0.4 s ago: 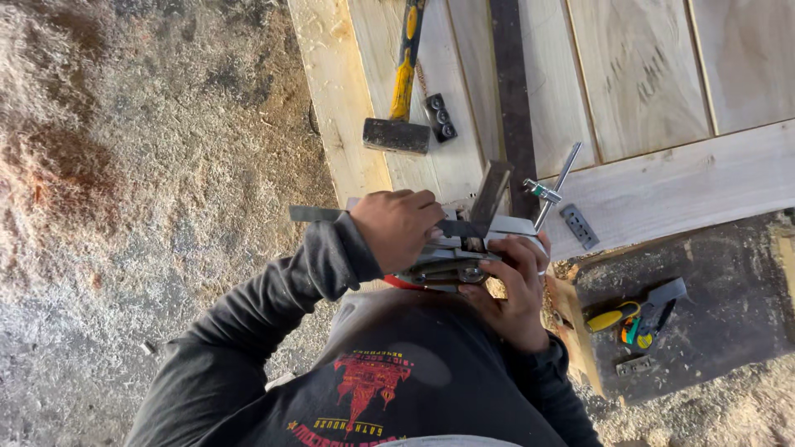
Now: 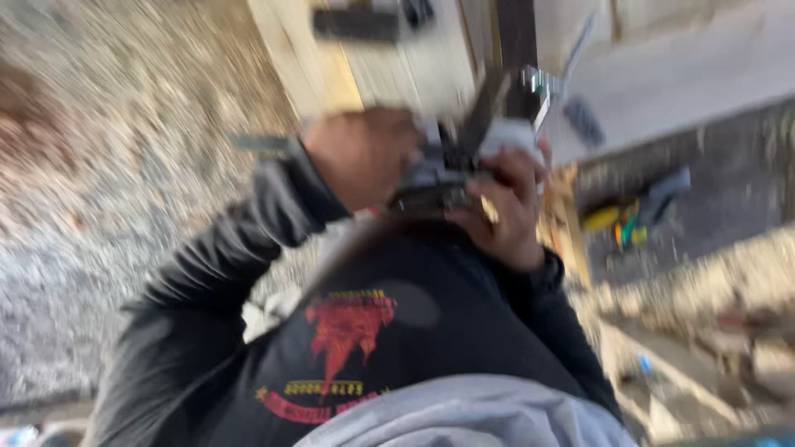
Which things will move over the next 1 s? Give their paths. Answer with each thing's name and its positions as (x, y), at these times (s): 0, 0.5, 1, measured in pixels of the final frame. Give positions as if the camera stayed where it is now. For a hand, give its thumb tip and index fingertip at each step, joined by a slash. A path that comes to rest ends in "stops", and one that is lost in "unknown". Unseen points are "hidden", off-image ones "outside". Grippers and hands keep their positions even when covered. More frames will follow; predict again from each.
left hand: (402, 175)/(410, 148) (405, 162)/(418, 141) (414, 161)/(421, 138)

